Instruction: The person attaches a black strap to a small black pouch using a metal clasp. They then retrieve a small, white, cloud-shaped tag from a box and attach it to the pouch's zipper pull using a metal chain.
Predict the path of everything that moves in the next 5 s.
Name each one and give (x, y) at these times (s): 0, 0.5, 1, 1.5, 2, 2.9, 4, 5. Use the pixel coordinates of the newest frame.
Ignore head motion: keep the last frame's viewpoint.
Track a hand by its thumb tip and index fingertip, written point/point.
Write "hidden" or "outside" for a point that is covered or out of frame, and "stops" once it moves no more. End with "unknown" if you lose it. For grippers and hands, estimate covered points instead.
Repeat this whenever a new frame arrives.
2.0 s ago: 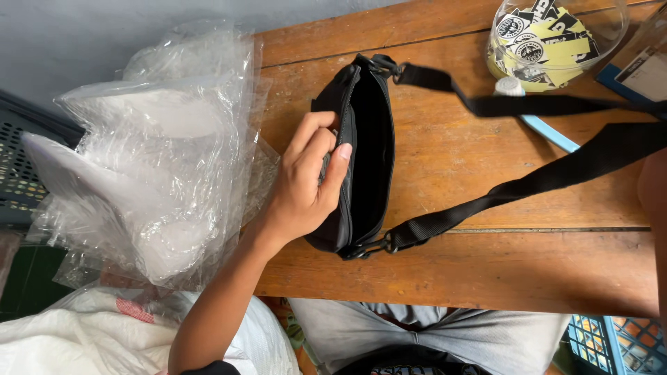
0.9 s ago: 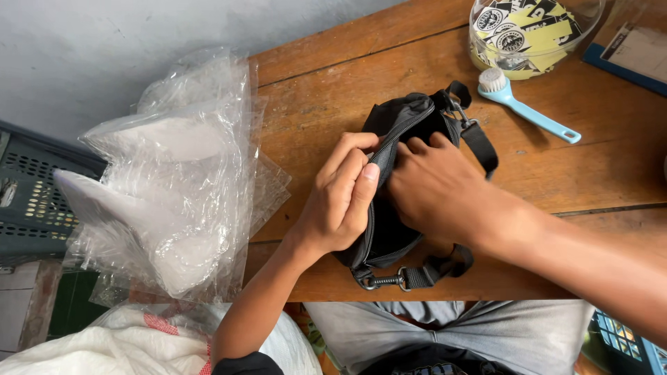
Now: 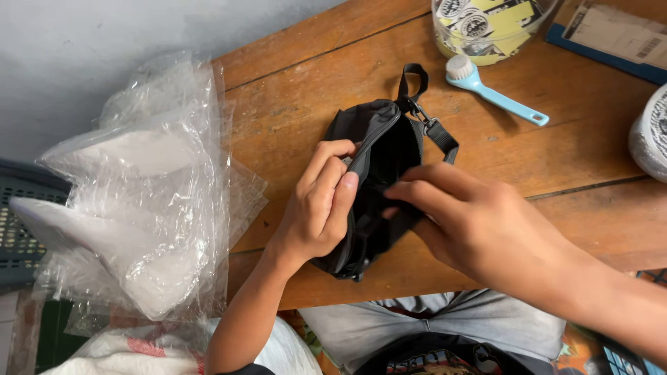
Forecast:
black pouch with white patch: (367, 190) (358, 186) (363, 190) (355, 187) (365, 173) (372, 190) (376, 194) (374, 189)
black shoulder strap: (401, 208) (398, 180) (393, 204) (383, 189) (398, 168) (402, 208) hidden hidden
left hand: (346, 176)/(349, 185) (346, 178)/(347, 193) (343, 181)/(352, 182) (345, 182)/(355, 178) (345, 178)/(347, 198) (365, 196)/(371, 200) (384, 209)/(372, 214) (386, 211)/(374, 220)
right hand: (410, 219)/(393, 191) (361, 219)/(367, 227) (420, 195)/(441, 135) (369, 234)/(374, 186) (368, 197)/(375, 204) (459, 204)/(443, 166) (417, 193)/(415, 192) (374, 234)/(404, 217)

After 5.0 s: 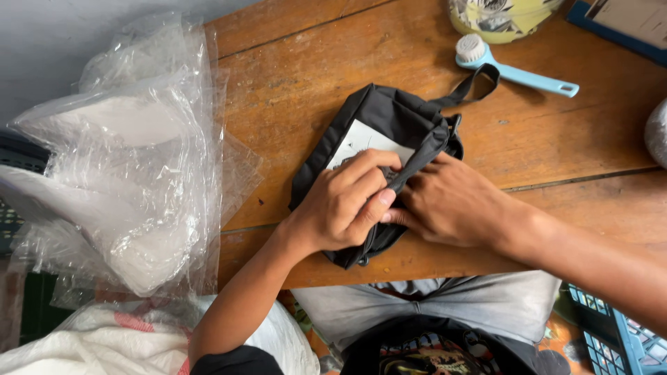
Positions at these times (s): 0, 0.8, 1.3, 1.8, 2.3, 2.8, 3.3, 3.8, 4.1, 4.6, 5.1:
black pouch with white patch: (375, 169) (377, 164) (376, 158) (373, 150) (373, 147) (372, 163) (363, 167) (363, 167) (363, 167) (369, 164) (362, 178)
light blue brush: (511, 72) (511, 72) (511, 72) (511, 72) (511, 72) (511, 72) (511, 72) (505, 64) (428, 142) (396, 91) (419, 153)
left hand: (394, 191)/(378, 200) (407, 193)/(418, 143) (405, 271)/(391, 203) (351, 231)/(360, 218) (390, 203)/(386, 141) (391, 217)/(390, 158) (380, 225)/(384, 157) (357, 178)/(359, 124) (359, 226)/(316, 116) (359, 249)/(317, 128) (339, 238)/(317, 122)
right hand: (376, 215)/(407, 199) (419, 210)/(410, 189) (422, 186)/(416, 183) (409, 203)/(406, 187) (395, 180)/(380, 127) (353, 135)/(344, 91) (405, 74)/(370, 59) (523, 72)/(538, 71) (441, 150)/(433, 149) (397, 92)/(396, 84) (427, 161)/(415, 153)

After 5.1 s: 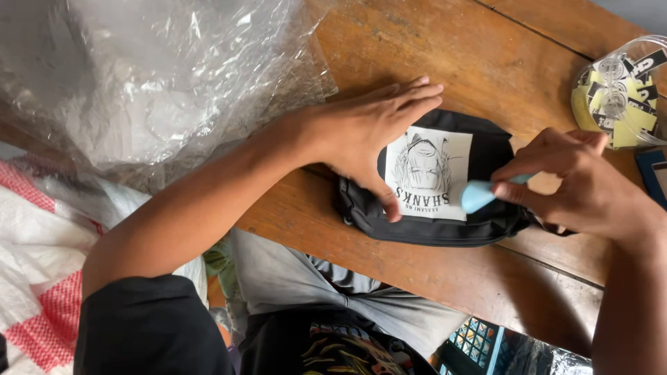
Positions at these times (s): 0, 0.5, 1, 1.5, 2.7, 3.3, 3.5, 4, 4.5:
black pouch with white patch: (432, 177) (449, 173) (442, 181) (451, 181) (419, 172) stops
light blue brush: (500, 189) (431, 196) (441, 182) (497, 123) (572, 137) (581, 136) (644, 162) stops
left hand: (392, 225)/(441, 95) (418, 106)/(456, 92) (419, 110)/(443, 106) (444, 144)/(448, 102) (421, 149)/(436, 122) (464, 169)/(480, 154) (513, 262)/(526, 240) outside outside
right hand: (500, 200)/(493, 186) (444, 202)/(433, 188) (447, 188)/(442, 178) (503, 118)/(508, 118) (562, 151)/(570, 150) (558, 167)/(575, 138) (597, 244)/(615, 240) outside outside

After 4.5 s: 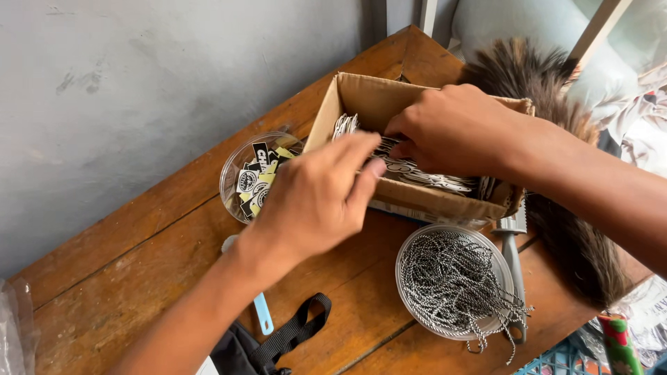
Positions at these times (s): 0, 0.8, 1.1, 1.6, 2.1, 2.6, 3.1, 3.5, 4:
skull-and-crossbones tag: hidden (382, 133) (413, 217) (356, 269) outside (173, 349) outside outside outside
metal ball chain: hidden hidden hidden (458, 220) outside (139, 351) (177, 361) (173, 362) (158, 374)
left hand: (378, 165)/(378, 141) (382, 135)/(387, 101) (419, 224)/(436, 191) (364, 266)/(372, 245) outside/(179, 336) (149, 338)/(140, 312) outside/(155, 360) outside/(161, 355) outside/(158, 347)
right hand: (395, 151)/(410, 146) (444, 238)/(453, 216) (464, 274)/(456, 252) (505, 245)/(502, 239) outside (150, 344)/(137, 351) (193, 354)/(172, 320) (186, 368)/(184, 354) (177, 370)/(162, 370)

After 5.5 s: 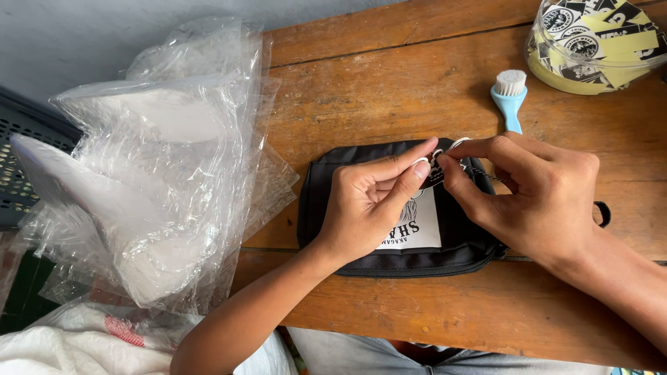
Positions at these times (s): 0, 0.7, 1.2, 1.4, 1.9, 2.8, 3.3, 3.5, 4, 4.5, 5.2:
black pouch with white patch: (401, 210) (401, 210) (401, 210) (401, 210) (401, 210) (401, 210) (401, 210) (401, 210) (401, 210) (401, 210) (425, 190)
skull-and-crossbones tag: (438, 167) (433, 162) (405, 155) (418, 168) (421, 174) (401, 162) (417, 186) (409, 197) (401, 205) (419, 194) (400, 202)
metal ball chain: (464, 167) (433, 157) (431, 157) (436, 164) (440, 166) (407, 159) (412, 183) (440, 198) (429, 184) (435, 163) (405, 220)
left hand: (423, 172)/(435, 143) (421, 174)/(425, 149) (396, 153)/(398, 135) (410, 162)/(409, 140) (412, 165)/(417, 149) (376, 146)/(385, 135) (376, 148)/(383, 143) (398, 161)/(403, 157) (413, 178)/(414, 160) (401, 176)/(401, 142) (352, 253)/(352, 233)
right hand: (448, 154)/(458, 157) (443, 159)/(442, 152) (443, 170)/(429, 147) (438, 172)/(433, 155) (440, 170)/(437, 157) (442, 180)/(428, 179) (437, 207)/(418, 192) (446, 177)/(429, 161) (431, 189)/(429, 177) (442, 173)/(436, 162) (418, 225)/(408, 211)

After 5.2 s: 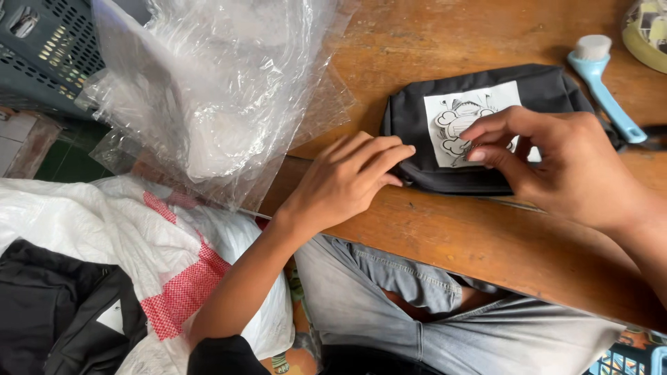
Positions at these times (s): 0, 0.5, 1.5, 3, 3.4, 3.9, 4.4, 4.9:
black pouch with white patch: (488, 130) (515, 109) (520, 104) (523, 97) (535, 99) (532, 98) (521, 97) (512, 100)
skull-and-crossbones tag: (465, 129) (482, 123) (487, 106) (492, 113) (503, 108) (514, 116) (530, 126) (514, 216)
metal ball chain: (465, 149) (472, 148) (480, 130) (467, 138) (470, 139) (473, 140) (477, 160) (483, 187)
left hand: (397, 177)/(409, 150) (428, 147)/(442, 148) (434, 153)/(436, 138) (430, 136)/(457, 135) (456, 154)/(457, 142) (455, 145)/(457, 137) (446, 141)/(461, 140) (429, 145)/(455, 158)
right hand: (476, 155)/(471, 139) (483, 155)/(472, 144) (496, 133)/(484, 122) (512, 162)/(471, 146) (526, 173)/(471, 146) (526, 165)/(471, 146) (512, 148)/(481, 149) (495, 191)/(489, 187)

